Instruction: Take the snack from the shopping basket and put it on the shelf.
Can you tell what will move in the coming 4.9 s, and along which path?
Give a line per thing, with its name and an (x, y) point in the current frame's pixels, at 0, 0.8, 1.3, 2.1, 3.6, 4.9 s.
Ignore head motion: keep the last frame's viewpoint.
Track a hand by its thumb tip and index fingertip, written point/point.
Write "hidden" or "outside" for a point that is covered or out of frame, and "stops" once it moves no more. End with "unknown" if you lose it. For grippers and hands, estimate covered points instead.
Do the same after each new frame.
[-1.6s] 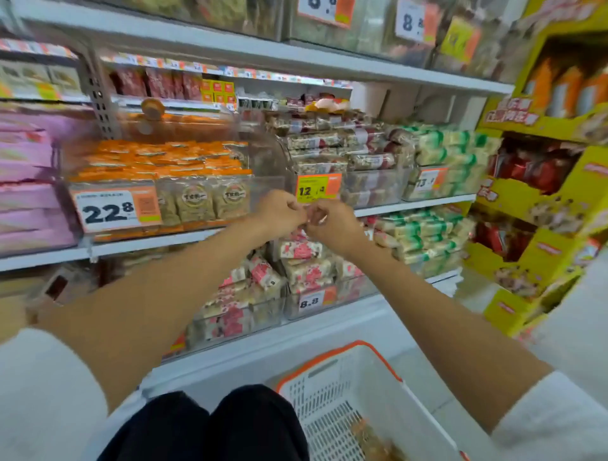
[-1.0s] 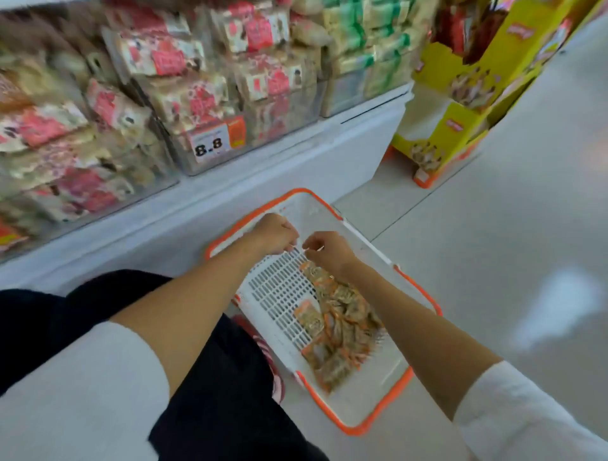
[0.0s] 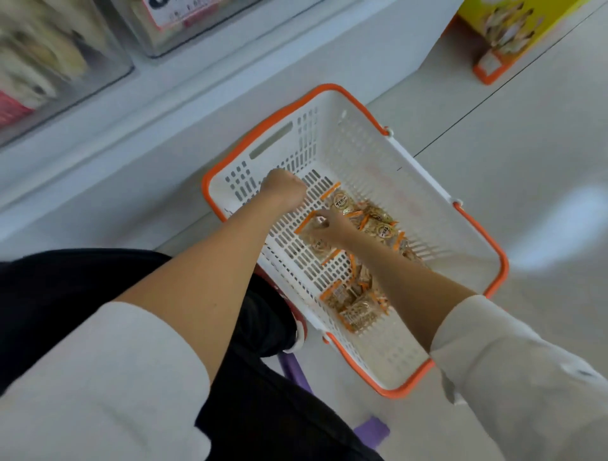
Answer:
right hand: (311, 233)/(312, 216) outside unknown

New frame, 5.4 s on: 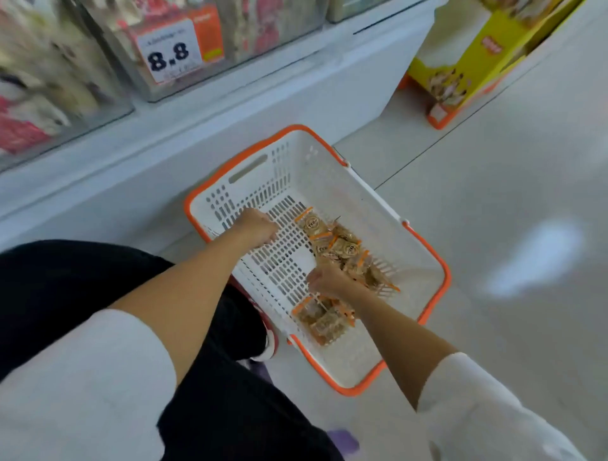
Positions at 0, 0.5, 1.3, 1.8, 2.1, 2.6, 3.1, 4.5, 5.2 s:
orange-edged snack packet: hidden (321, 323) (250, 147) outside hidden hidden hidden hidden hidden
left hand: (271, 234)/(272, 241) (282, 247)/(282, 256) (220, 133)/(222, 119) outside unknown
right hand: (311, 290)/(309, 286) (331, 319)/(328, 322) (258, 134)/(269, 126) outside unknown

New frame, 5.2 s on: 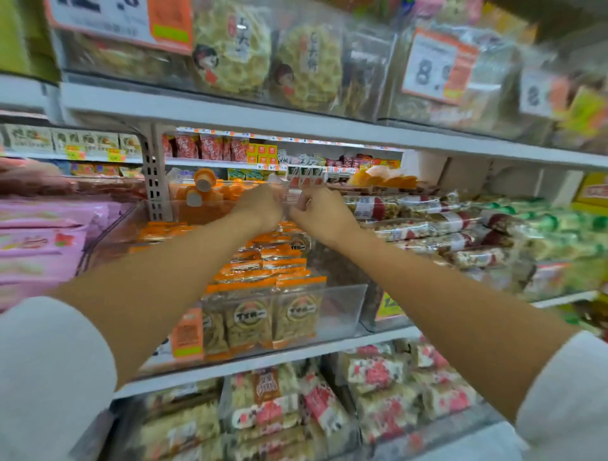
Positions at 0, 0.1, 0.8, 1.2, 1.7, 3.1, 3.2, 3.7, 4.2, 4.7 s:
orange-edged snack packet: outside outside outside outside outside outside outside (411, 313) (339, 211) (296, 211)
left hand: (280, 206)/(281, 215) (288, 211)/(288, 225) outside outside outside outside/(422, 456) (400, 433)/(411, 417) (386, 309)/(368, 286) (330, 230)/(318, 203) (293, 214)/(284, 208)
right hand: (288, 207)/(301, 221) (307, 217)/(322, 235) outside outside outside outside/(437, 457) outside (424, 321)/(417, 299) (358, 209)/(358, 203) (299, 193)/(298, 201)

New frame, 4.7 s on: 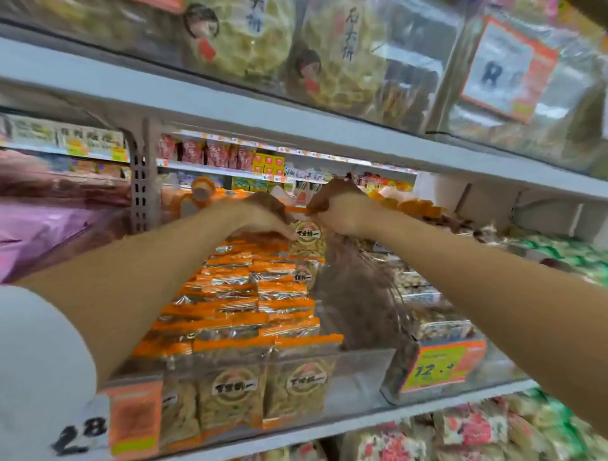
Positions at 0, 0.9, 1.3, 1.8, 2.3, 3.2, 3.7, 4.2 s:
orange-edged snack packet: (306, 236) (297, 264) (294, 261) (298, 261) hidden hidden hidden hidden
left hand: (301, 238)/(291, 230) (293, 263)/(290, 266) (292, 260)/(290, 263) (284, 251)/(280, 255) (344, 277)/(337, 315) outside outside outside
right hand: (311, 214)/(308, 223) (309, 269)/(315, 255) (310, 266)/(314, 258) (304, 253)/(300, 244) (357, 299)/(359, 302) outside outside outside

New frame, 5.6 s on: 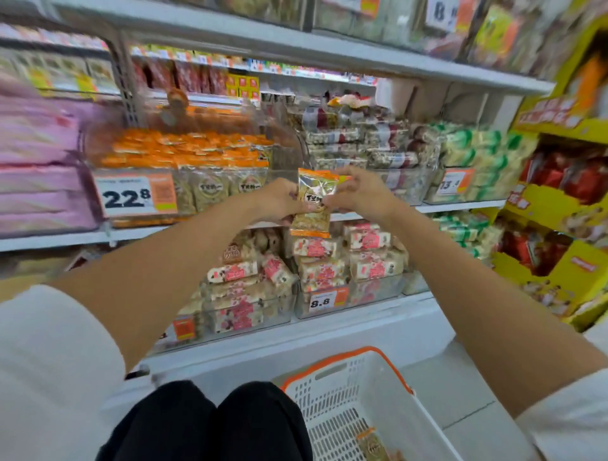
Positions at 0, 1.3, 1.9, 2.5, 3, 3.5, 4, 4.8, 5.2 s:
orange-edged snack packet: (314, 202) (239, 132) (234, 132) (240, 130) (240, 130) hidden hidden hidden hidden
left hand: (317, 204)/(297, 206) (255, 147)/(252, 146) (251, 148)/(251, 152) (248, 148)/(247, 154) (251, 146)/(250, 150) (244, 120)/(243, 124) (314, 241)/(307, 246) (365, 453)/(365, 458) (361, 456)/outside
right hand: (321, 201)/(328, 181) (264, 152)/(269, 139) (265, 161)/(269, 151) (263, 152)/(264, 143) (267, 146)/(261, 139) (263, 126)/(255, 123) (322, 246)/(322, 244) outside outside

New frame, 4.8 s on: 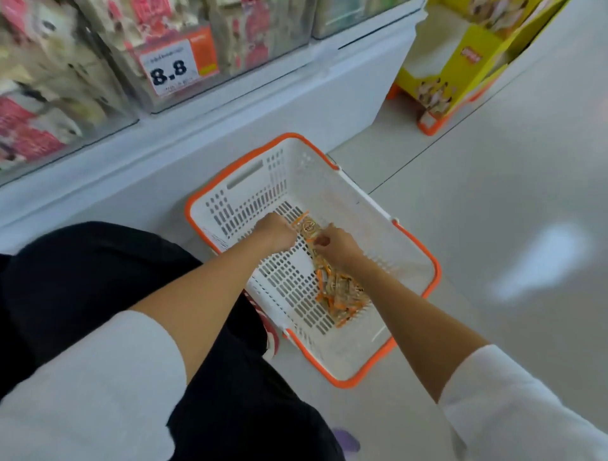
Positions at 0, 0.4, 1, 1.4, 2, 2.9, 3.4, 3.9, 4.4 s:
orange-edged snack packet: hidden (336, 246) (290, 211) (204, 63) outside outside outside outside hidden
left hand: (289, 239)/(289, 244) (289, 241)/(290, 247) (278, 203)/(267, 200) (211, 99)/(194, 62) outside unknown
right hand: (319, 248)/(319, 253) (346, 262)/(344, 244) (309, 220)/(299, 215) (235, 43)/(235, 30) outside unknown

